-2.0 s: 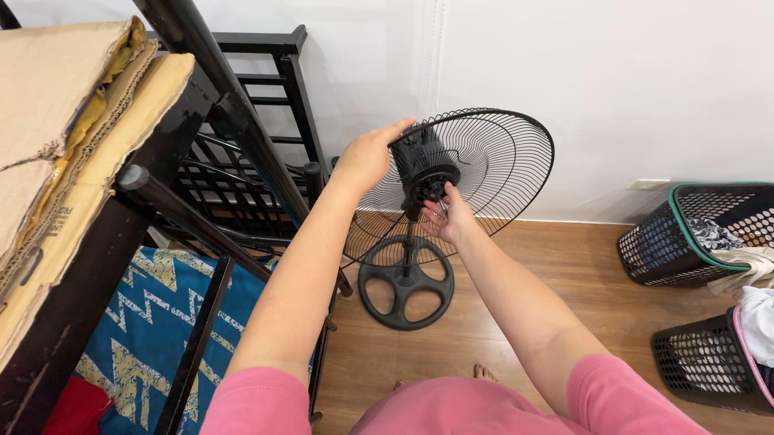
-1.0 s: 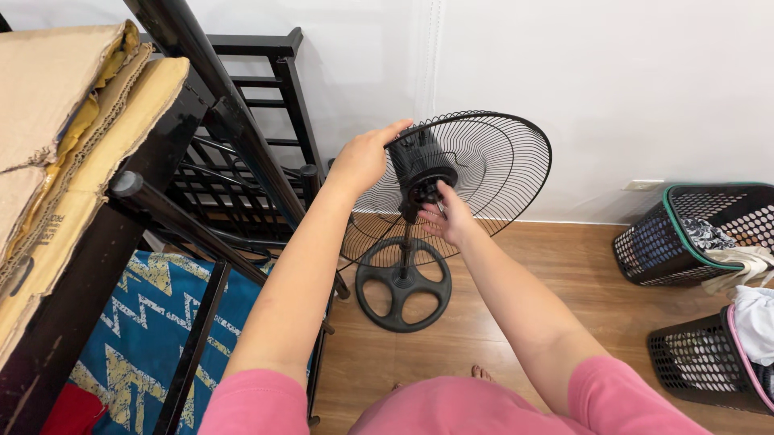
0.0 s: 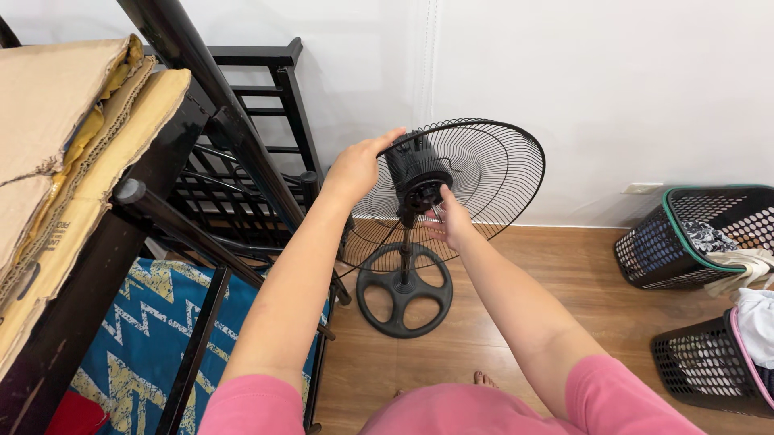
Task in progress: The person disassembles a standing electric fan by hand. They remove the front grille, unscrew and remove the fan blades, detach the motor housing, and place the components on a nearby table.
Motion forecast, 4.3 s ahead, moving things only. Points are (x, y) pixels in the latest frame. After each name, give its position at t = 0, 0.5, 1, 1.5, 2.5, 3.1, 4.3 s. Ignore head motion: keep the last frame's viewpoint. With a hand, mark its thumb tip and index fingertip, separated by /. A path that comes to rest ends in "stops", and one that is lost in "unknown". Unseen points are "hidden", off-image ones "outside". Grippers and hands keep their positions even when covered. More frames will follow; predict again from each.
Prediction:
right hand: (443, 188)/(439, 205) (440, 188)/(430, 202) (417, 194)/(445, 194) (446, 196)/(429, 208) (445, 195)/(440, 205) (443, 189)/(444, 199) (431, 191)/(433, 202)

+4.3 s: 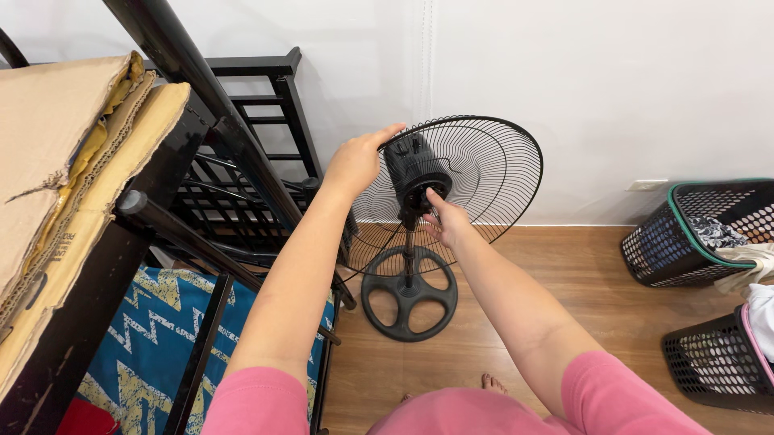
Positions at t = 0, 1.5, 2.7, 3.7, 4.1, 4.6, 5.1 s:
black wire rear fan grille: (441, 191) (441, 192) (441, 190) (439, 190) (437, 196) (442, 219) (451, 229)
black plastic lock ring: (427, 196) (428, 198) (428, 201) (467, 230) (480, 231) (479, 241) (477, 239)
left hand: (369, 150)/(402, 123) (373, 151)/(406, 123) (372, 149)/(403, 121) (377, 144)/(403, 119) (366, 151)/(398, 123) (369, 158)/(381, 134) (347, 181)/(353, 155)
right hand: (430, 190)/(432, 201) (443, 191)/(431, 205) (443, 192)/(436, 206) (482, 224)/(459, 223) (502, 216)/(473, 219) (486, 221)/(474, 225) (464, 258)/(466, 224)

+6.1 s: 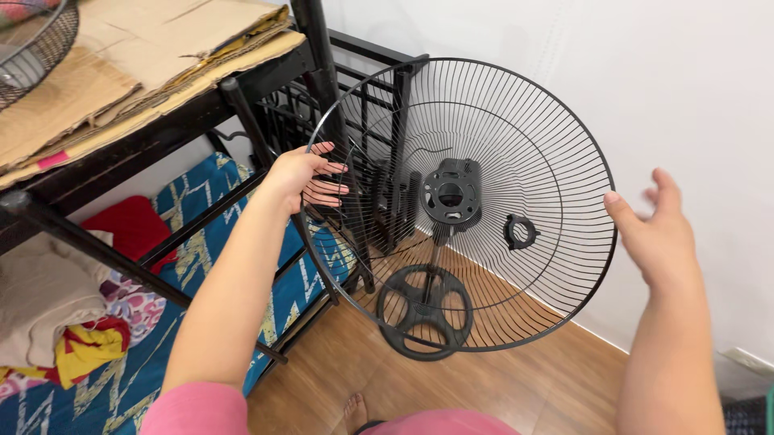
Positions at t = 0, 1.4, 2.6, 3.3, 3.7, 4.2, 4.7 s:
black wire rear fan grille: (455, 203) outside outside outside hidden hidden hidden
black plastic lock ring: (520, 232) outside outside outside hidden hidden hidden
black fan motor on pedestal stand: (455, 188) (455, 188) (455, 188) (455, 188) (455, 188) (455, 188) (472, 166)
left hand: (324, 163)/(333, 149) outside outside outside (348, 179)/(353, 168) (445, 195)/(438, 187) (458, 183)/(443, 182)
right hand: (612, 196)/(651, 174) (59, 18)/(79, 16) (109, 61)/(132, 39) (198, 105)/(196, 85) (416, 203)/(418, 196) (523, 222)/(518, 221) (493, 195)/(481, 198)

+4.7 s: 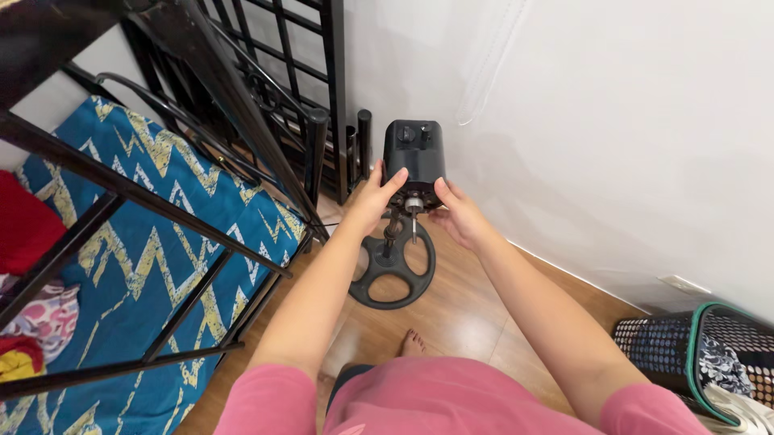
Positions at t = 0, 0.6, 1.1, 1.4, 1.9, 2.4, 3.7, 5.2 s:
black fan motor on pedestal stand: (414, 160) (410, 149) (420, 172) (422, 173) (421, 173) (422, 173) (411, 165) (409, 165)
left hand: (400, 170)/(382, 161) (400, 151)/(378, 139) (421, 174)/(394, 148) (424, 177)/(395, 150) (422, 177)/(393, 152) (422, 177)/(394, 151) (400, 161)/(385, 156) (396, 160)/(381, 158)
right hand: (442, 180)/(429, 178) (437, 162)/(424, 173) (430, 148)/(433, 130) (410, 120)/(411, 104) (406, 131)/(418, 122) (431, 142)/(426, 141) (418, 135)/(418, 127) (415, 146)/(409, 133)

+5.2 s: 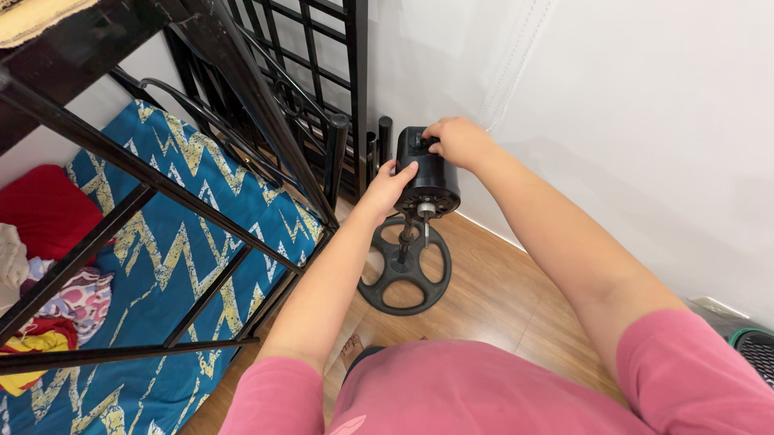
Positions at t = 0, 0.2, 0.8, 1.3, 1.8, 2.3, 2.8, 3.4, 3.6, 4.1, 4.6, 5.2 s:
black fan motor on pedestal stand: (427, 169) (427, 171) (426, 170) (428, 165) (404, 177) (412, 178) (414, 179) (418, 178) stops
left hand: (414, 164)/(399, 162) (410, 159)/(396, 162) (410, 160)/(398, 161) (407, 159)/(400, 159) (388, 162)/(384, 165) (393, 166)/(383, 169) (394, 167)/(383, 171) (411, 157)/(393, 161) (414, 159)/(389, 162) (408, 162)/(391, 143) (417, 152)/(409, 140) (412, 151)/(399, 128)
right hand: (433, 150)/(428, 137) (433, 146)/(426, 137) (431, 145)/(425, 133) (455, 146)/(439, 163) (427, 156)/(410, 174) (426, 156)/(414, 176) (426, 156)/(424, 163) (437, 155)/(432, 164) (438, 154)/(430, 160) (441, 132)/(441, 116) (430, 138)/(425, 136) (429, 147)/(430, 137)

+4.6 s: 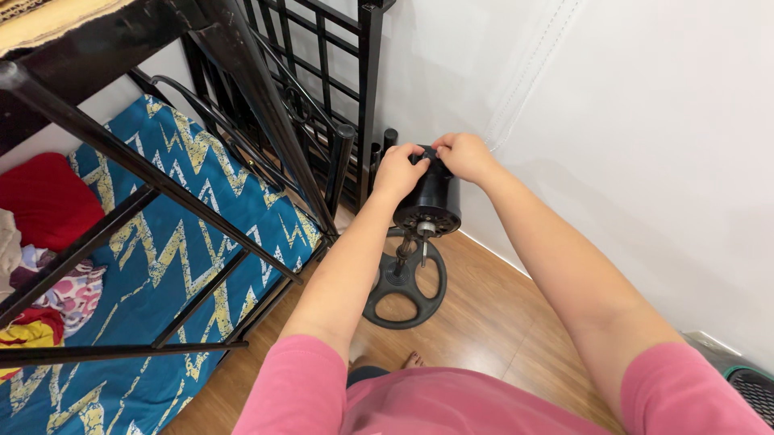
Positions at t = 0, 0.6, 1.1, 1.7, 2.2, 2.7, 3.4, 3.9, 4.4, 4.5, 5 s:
black fan motor on pedestal stand: (431, 190) (433, 186) (438, 181) (447, 181) (438, 175) (445, 177) (446, 183) (451, 196) (451, 196) (451, 196) hidden
left hand: (428, 163)/(420, 151) (422, 162)/(410, 139) (359, 204)/(355, 193) (322, 224)/(323, 215) (339, 217)/(342, 207) (355, 216)/(358, 207) (345, 228)/(347, 221) (308, 193)/(312, 179) outside outside outside
right hand: (441, 149)/(436, 147) (439, 158)/(440, 149) (445, 162)/(445, 143) (454, 155)/(447, 140) (451, 160)/(455, 137) (451, 170)/(471, 151) (453, 152)/(458, 142) (344, 143)/(342, 139) outside outside outside

